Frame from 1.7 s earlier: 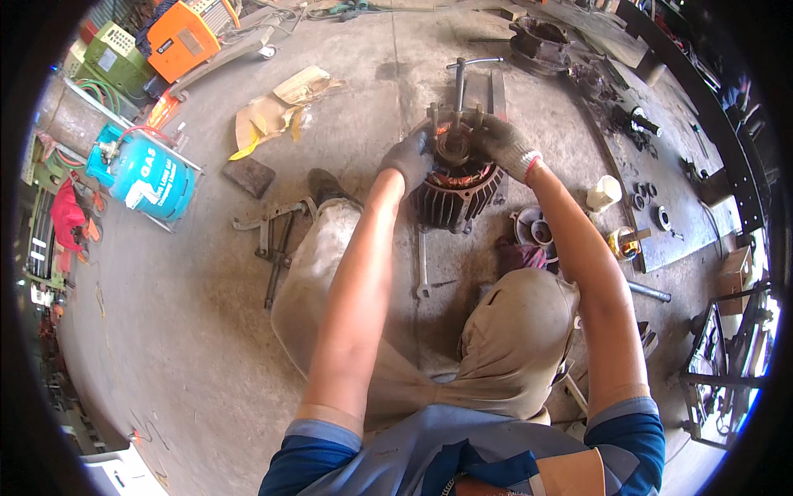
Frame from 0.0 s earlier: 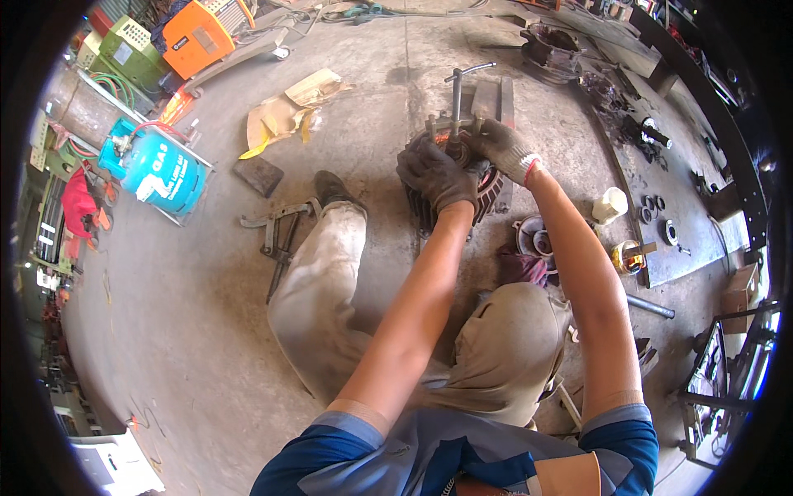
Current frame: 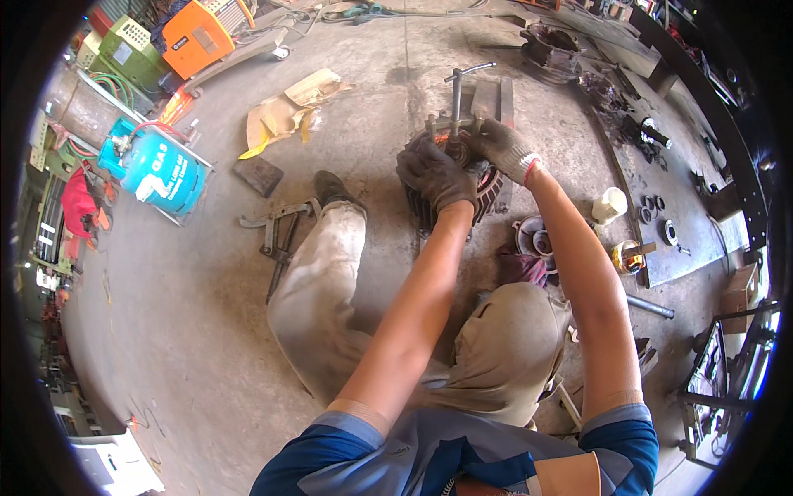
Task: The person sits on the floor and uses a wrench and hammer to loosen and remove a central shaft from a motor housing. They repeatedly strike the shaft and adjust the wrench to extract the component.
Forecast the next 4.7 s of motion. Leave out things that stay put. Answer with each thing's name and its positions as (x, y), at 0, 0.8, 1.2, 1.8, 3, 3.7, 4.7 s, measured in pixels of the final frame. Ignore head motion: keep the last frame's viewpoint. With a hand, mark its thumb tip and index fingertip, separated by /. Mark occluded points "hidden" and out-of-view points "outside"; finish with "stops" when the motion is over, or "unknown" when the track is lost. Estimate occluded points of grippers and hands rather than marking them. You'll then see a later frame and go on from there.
bearing puller with T-handle: (455, 122) (452, 122) (454, 121) (456, 121) (462, 105) (461, 121) (460, 119)
right hand: (468, 140)/(472, 133) (467, 142)/(466, 131) (482, 129)/(478, 112) (482, 127)/(477, 114) (451, 126)/(452, 124) (491, 55)/(499, 43) (457, 112)/(448, 95)

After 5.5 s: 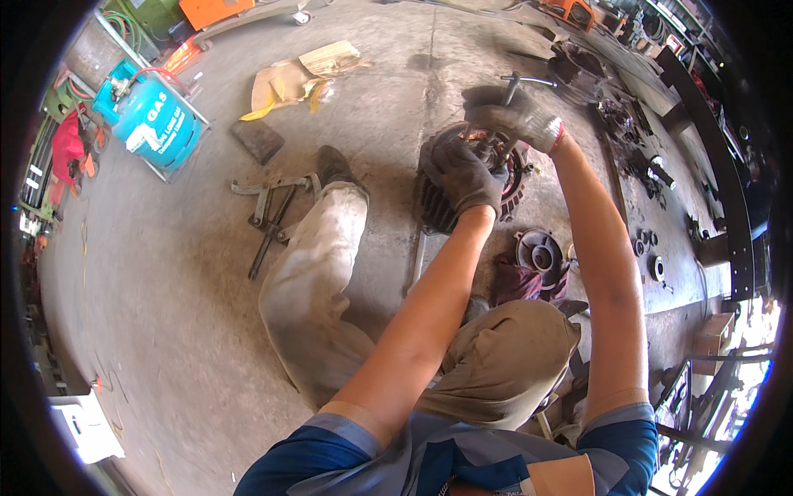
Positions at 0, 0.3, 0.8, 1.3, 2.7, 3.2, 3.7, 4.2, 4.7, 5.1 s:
left hand: (503, 159)/(460, 135) (501, 161)/(456, 138) (501, 163)/(456, 138) (503, 160)/(457, 140) (498, 158)/(459, 134) (504, 161)/(459, 136) (503, 159)/(463, 137) (504, 161)/(456, 132) (508, 162)/(449, 127) (512, 137)/(495, 114)
right hand: (485, 110)/(471, 98) (530, 119)/(509, 117) (521, 125)/(502, 120) (529, 111)/(516, 102) (538, 81)/(542, 67) (524, 82)/(535, 73) (507, 80)/(526, 88) (509, 82)/(522, 92) (505, 83)/(520, 91) (502, 82)/(520, 90)

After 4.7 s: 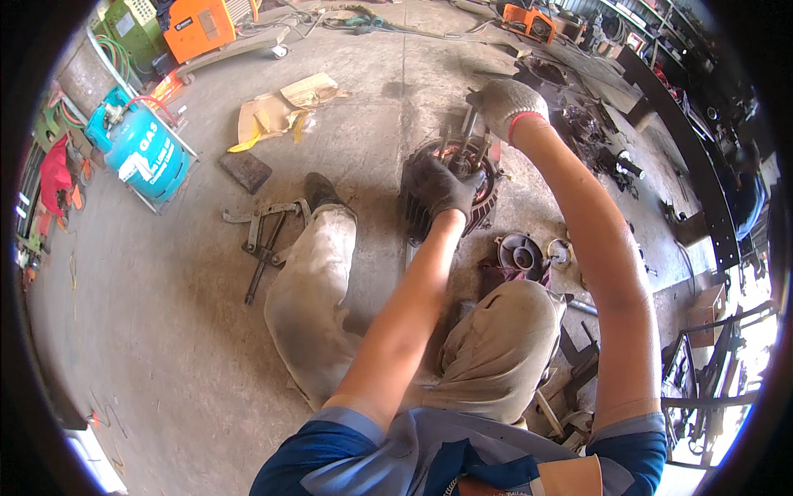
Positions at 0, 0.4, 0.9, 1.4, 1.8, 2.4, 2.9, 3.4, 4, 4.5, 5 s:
left hand: (480, 171)/(426, 145) (482, 148)/(465, 129) (476, 145)/(458, 139) (476, 142)/(459, 136) (473, 141)/(460, 126) (441, 158)/(435, 155) (445, 153)/(442, 152) (440, 154)/(432, 154) (438, 154)/(433, 156) (437, 156)/(427, 158) (439, 154)/(432, 151)
right hand: (471, 100)/(485, 106) (469, 99)/(485, 105) (472, 106)/(482, 112) (459, 102)/(471, 106) (466, 104)/(484, 113) (484, 152)/(478, 144) (462, 153)/(461, 146) (464, 156)/(466, 152) (464, 154)/(463, 148) (465, 157)/(463, 150) (490, 134)/(489, 130)

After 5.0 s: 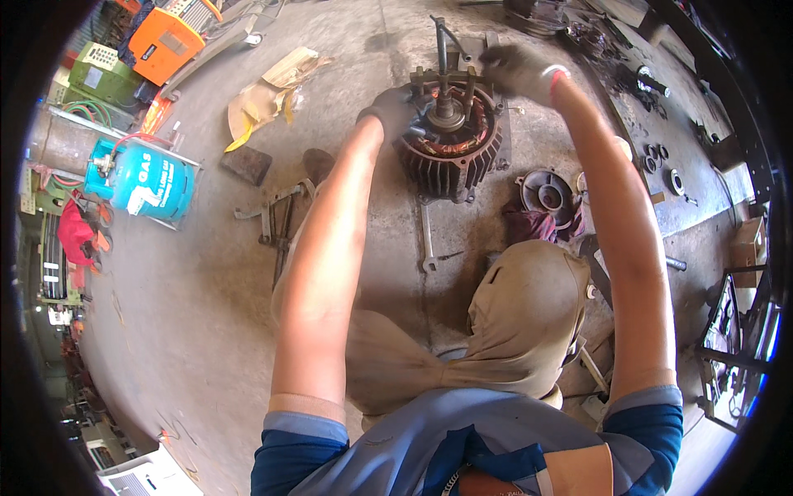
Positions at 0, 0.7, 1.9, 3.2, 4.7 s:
bearing puller with T-handle: (444, 78) (444, 77) (447, 78) (427, 78) (449, 79)
large combination wrench: (590, 287) (590, 287) (590, 287) (590, 287) (515, 158)
left hand: (429, 99)/(423, 97) (430, 99)/(423, 103) (434, 98)/(431, 101) (470, 113)/(419, 100) (473, 106)/(427, 91)
right hand: (476, 66)/(476, 61) (445, 30)/(432, 18) (467, 103)/(462, 98) (580, 184)/(578, 179) (521, 142)/(506, 142)

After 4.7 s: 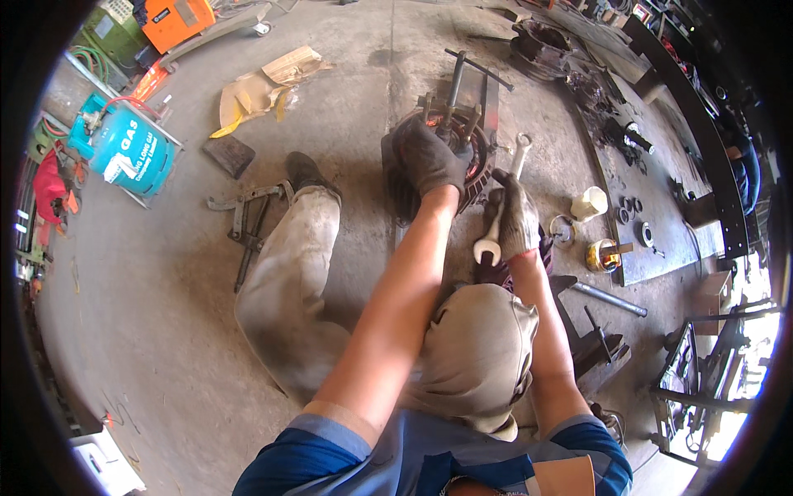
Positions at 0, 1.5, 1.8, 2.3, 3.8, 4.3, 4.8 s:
large combination wrench: (506, 198) (480, 193) (482, 195) (487, 189) hidden hidden hidden
left hand: (467, 140)/(426, 117) (431, 130)/(422, 117) (445, 136)/(423, 114) (467, 142)/(426, 116) stops
right hand: (508, 181)/(493, 179) (483, 171)/(464, 173) (485, 170)/(466, 176) (483, 184)/(476, 180) (489, 59)/(461, 53) (486, 62)/(458, 46) (481, 84)/(458, 59)

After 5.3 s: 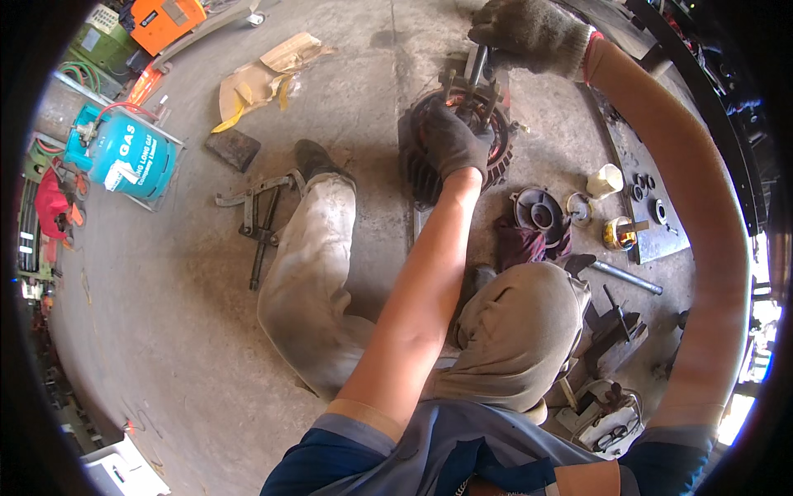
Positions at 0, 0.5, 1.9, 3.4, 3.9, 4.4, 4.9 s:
left hand: (488, 125)/(441, 97) (486, 121)/(439, 95) (479, 133)/(452, 106) (447, 119)/(434, 118) (441, 108)/(424, 112) (437, 100)/(433, 91) (426, 109)/(429, 105)
right hand: (492, 58)/(490, 38) (491, 61)/(484, 40) (465, 49)/(477, 42) (480, 49)/(465, 34) (489, 61)/(473, 50) (466, 24)/(477, 42) (463, 34)/(467, 29)

